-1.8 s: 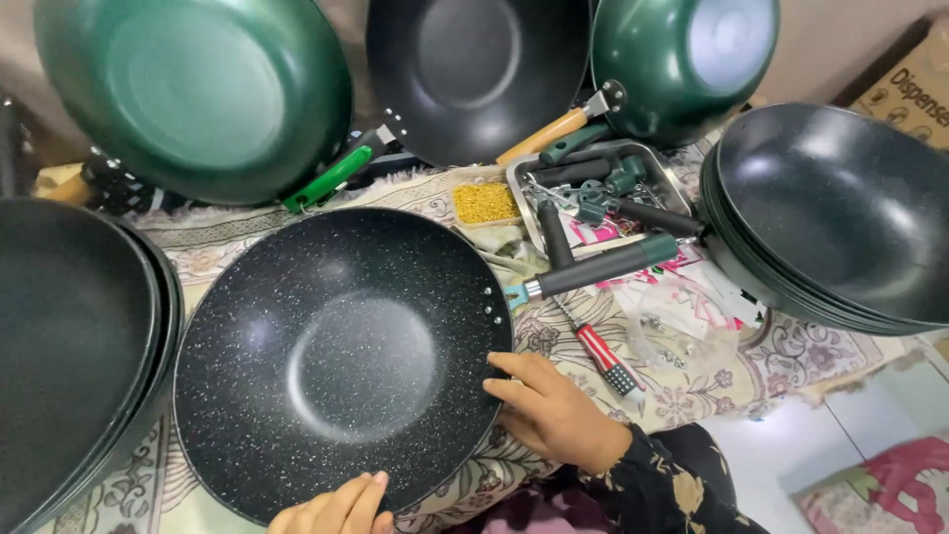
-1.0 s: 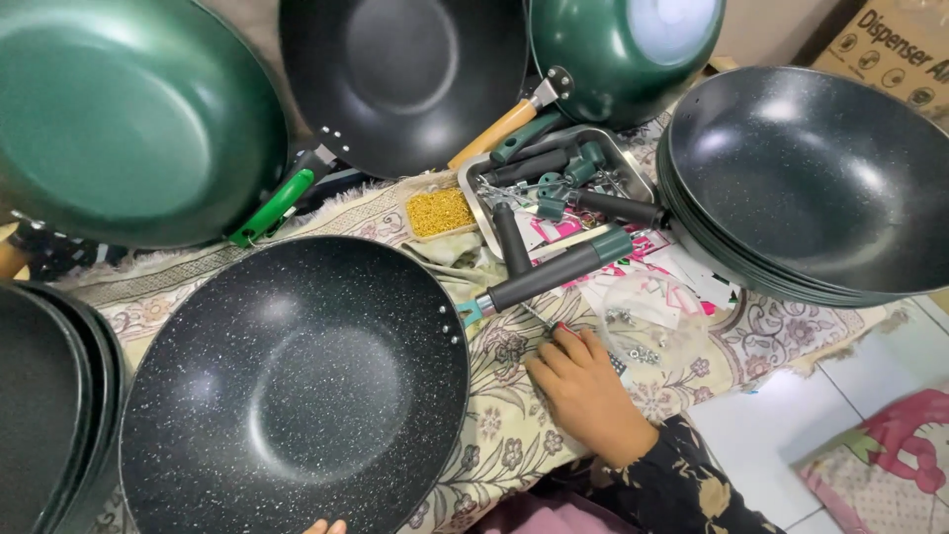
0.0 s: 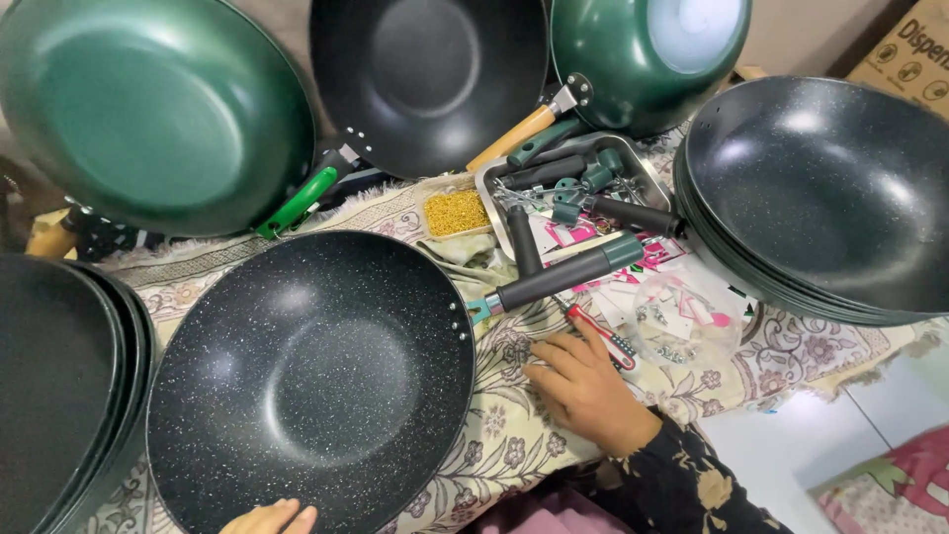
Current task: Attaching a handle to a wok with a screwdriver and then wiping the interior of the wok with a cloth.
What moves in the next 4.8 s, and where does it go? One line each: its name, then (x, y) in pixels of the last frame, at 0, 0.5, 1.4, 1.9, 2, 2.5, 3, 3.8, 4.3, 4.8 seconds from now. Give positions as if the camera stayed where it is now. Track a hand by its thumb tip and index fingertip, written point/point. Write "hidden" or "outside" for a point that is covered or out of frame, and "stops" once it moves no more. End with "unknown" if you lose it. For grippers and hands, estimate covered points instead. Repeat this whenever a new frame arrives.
black speckled wok with grey and teal handle: (313, 386) (340, 379) stops
red flag-pattern screwdriver: (593, 329) (608, 345) stops
small gold safety pin: hidden hidden hidden (439, 187) (442, 181) hidden hidden (449, 159) (471, 224) (517, 367)
left hand: (305, 531)/(306, 515) (388, 464)/(383, 432) (408, 200)/(422, 199) (405, 196)/(422, 193) (405, 195)/(422, 193) (406, 198)/(421, 196) (405, 197)/(422, 196) (413, 201)/(428, 191) (487, 266)/(486, 250) outside/(514, 529)
right hand: (537, 384)/(526, 366) (516, 322)/(498, 307) (454, 237)/(451, 217) (442, 190)/(444, 190) (445, 182)/(447, 183) (451, 196)/(445, 196) (449, 226)/(450, 221) (459, 162)/(456, 161) (477, 235)/(472, 231) (629, 454)/(623, 463)

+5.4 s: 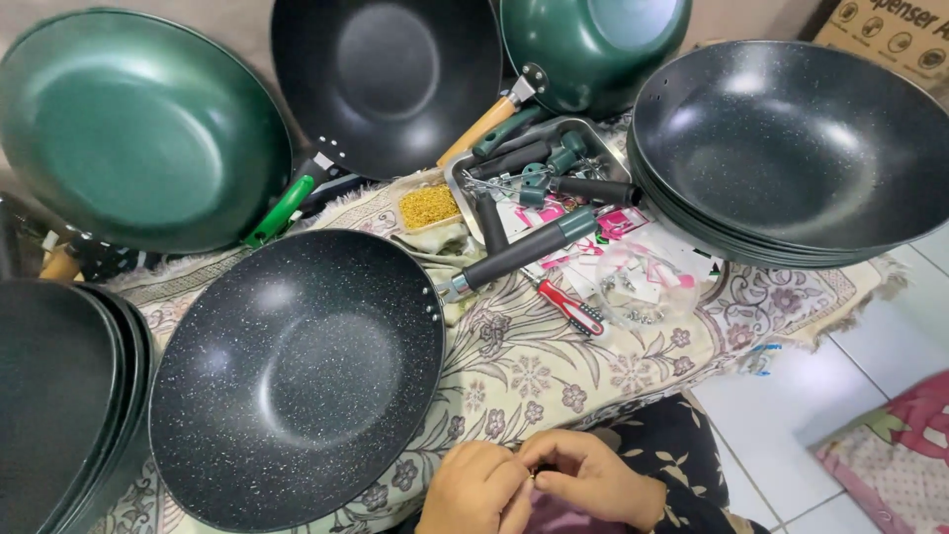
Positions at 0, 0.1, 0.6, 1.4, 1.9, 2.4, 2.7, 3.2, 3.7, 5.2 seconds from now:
small gold safety pin: (531, 475) (534, 475) (604, 399) (622, 350) (620, 357) (620, 353) (621, 354) (621, 353) (620, 353) (605, 347)
left hand: (527, 485)/(526, 477) (533, 478)/(529, 475) (567, 433)/(567, 413) (572, 292)/(573, 282) (582, 281)/(564, 276) (588, 282)/(572, 269) (587, 281)/(571, 280) (587, 282)/(572, 268) (578, 278)/(573, 258) (553, 358)/(544, 339)
right hand: (543, 485)/(524, 467) (541, 484)/(529, 469) (616, 404)/(612, 392) (627, 357)/(628, 347) (623, 359)/(625, 352) (622, 360)/(623, 352) (621, 361)/(623, 355) (621, 360)/(624, 355) (621, 362)/(621, 354) (610, 357)/(608, 348)

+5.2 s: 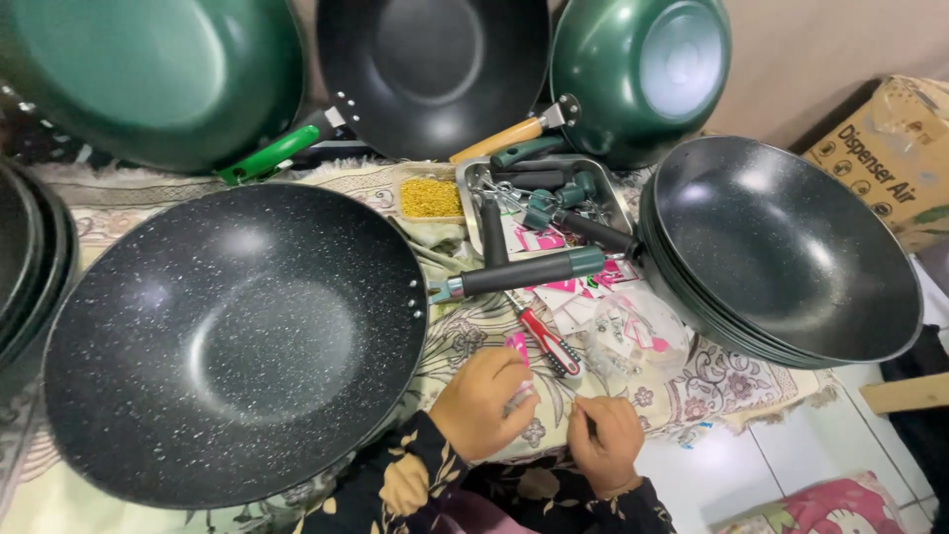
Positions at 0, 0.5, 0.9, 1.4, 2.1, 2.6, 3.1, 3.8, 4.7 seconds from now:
small gold safety pin: (574, 399) (558, 388) (477, 397) (461, 403) (453, 401) (454, 402) (453, 402) (452, 411) hidden
pink and white paper tag: (517, 356) (458, 424) (462, 420) (457, 426) (455, 429) (455, 428) (447, 430) (456, 443) (454, 426)
left hand: (532, 398)/(531, 376) (451, 427)/(460, 400) (451, 429)/(463, 397) (461, 427)/(463, 391) (461, 427)/(463, 389) (460, 427)/(464, 389) (443, 408)/(449, 385) (443, 430)/(457, 390) (442, 449)/(446, 418)
right hand: (576, 409)/(577, 400) (563, 401)/(565, 388) (484, 406)/(482, 394) (464, 405)/(464, 399) (459, 407)/(459, 401) (458, 409)/(456, 401) (457, 409)/(455, 399) (455, 418)/(455, 404) (450, 435)/(452, 398)

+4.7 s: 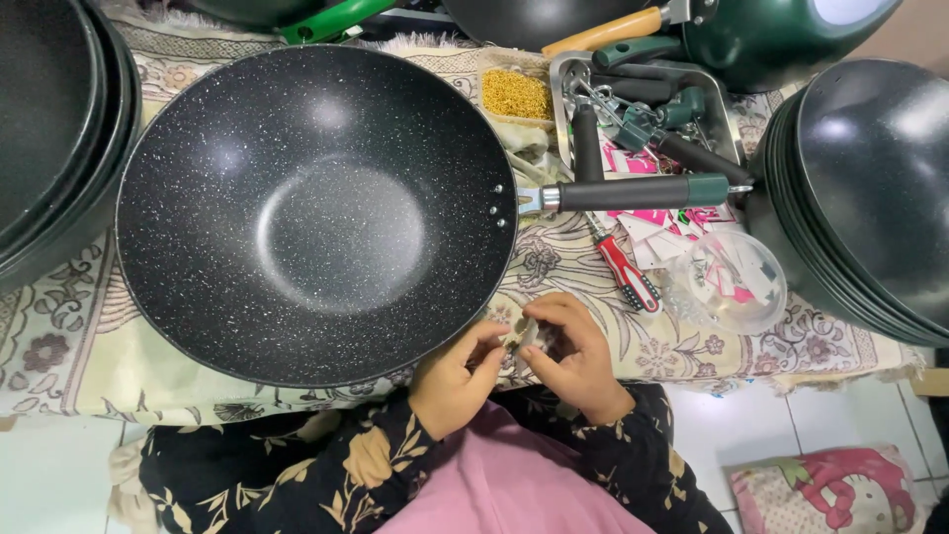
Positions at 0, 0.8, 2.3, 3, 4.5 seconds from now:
black speckled wok with grey and teal handle: (317, 217) (317, 217) (317, 217) (317, 217) (322, 159)
small gold safety pin: hidden hidden hidden (661, 363) (732, 329)
pink and white paper tag: (525, 337) (498, 355) (579, 373) (655, 368) (733, 350)
left hand: (503, 357)/(511, 328) (485, 355)/(497, 328) (523, 362)/(539, 344) (664, 363)/(691, 355) (686, 313)/(732, 279)
right hand: (519, 345)/(526, 309) (492, 323)/(481, 313) (611, 376)/(591, 356) (642, 370)/(646, 349) (731, 343)/(737, 331)

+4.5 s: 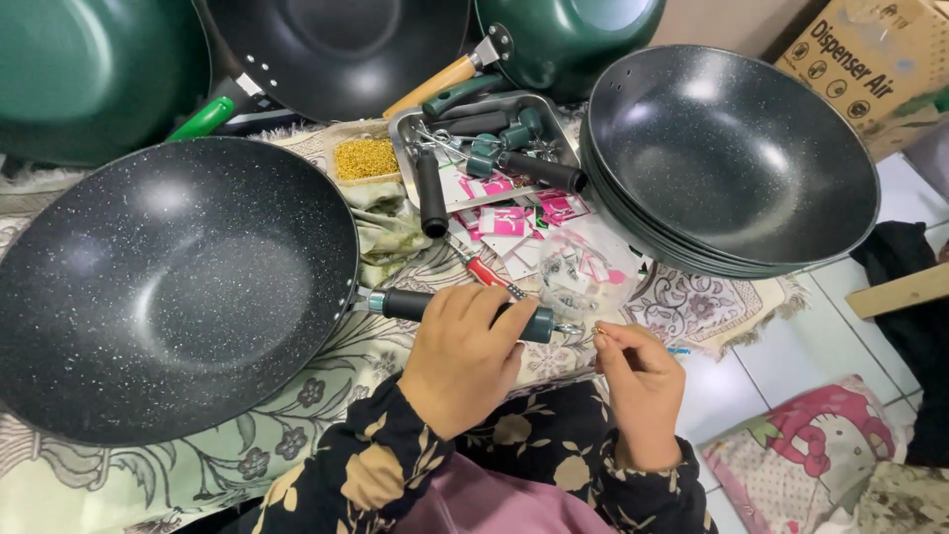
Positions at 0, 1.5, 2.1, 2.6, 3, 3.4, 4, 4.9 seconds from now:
black speckled wok with grey and teal handle: (175, 291) (172, 289) (181, 292) (190, 293) (197, 289) (196, 285) (182, 287) (182, 294)
small gold safety pin: (596, 331) (568, 347) (570, 355) (573, 362) (575, 369) (580, 383) (577, 357) (578, 359)
left hand: (515, 336)/(531, 297) (559, 361)/(568, 333) (579, 339)/(573, 318) (583, 339)/(591, 330) (582, 340)/(586, 332) (571, 349)/(575, 341) (568, 356)/(570, 353) (568, 358)/(569, 354)
right hand: (599, 344)/(601, 331) (574, 355)/(570, 360) (574, 353)/(555, 339) (572, 360)/(561, 336) (581, 381)/(584, 367) (582, 396)/(586, 373) (576, 371)/(583, 359) (578, 364)/(585, 354)

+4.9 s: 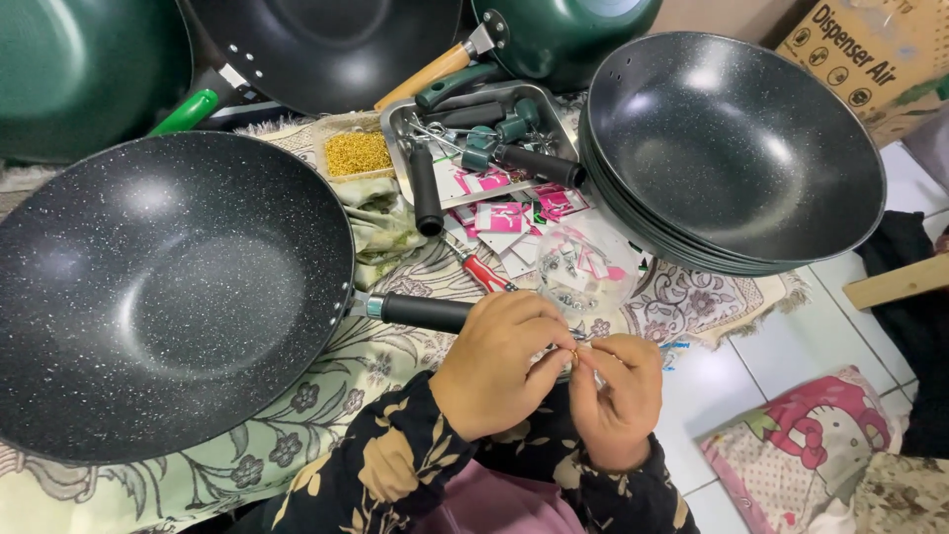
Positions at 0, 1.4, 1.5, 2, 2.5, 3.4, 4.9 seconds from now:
black speckled wok with grey and teal handle: (166, 297) (164, 294) (163, 294) (164, 293) (164, 293) (164, 292) (196, 288)
small gold safety pin: (575, 355) (576, 353) (576, 353) (575, 353) (572, 359) (565, 370) (578, 375)
left hand: (565, 354)/(565, 351) (567, 362)/(559, 357) (566, 362)/(559, 357) (565, 362)/(557, 357) (562, 364)/(556, 362) (554, 370)/(557, 368) (570, 366)/(573, 358)
right hand: (576, 359)/(582, 349) (574, 363)/(579, 355) (572, 363)/(579, 355) (569, 365)/(575, 357) (569, 366)/(575, 360) (563, 377)/(567, 370) (581, 385)/(576, 374)

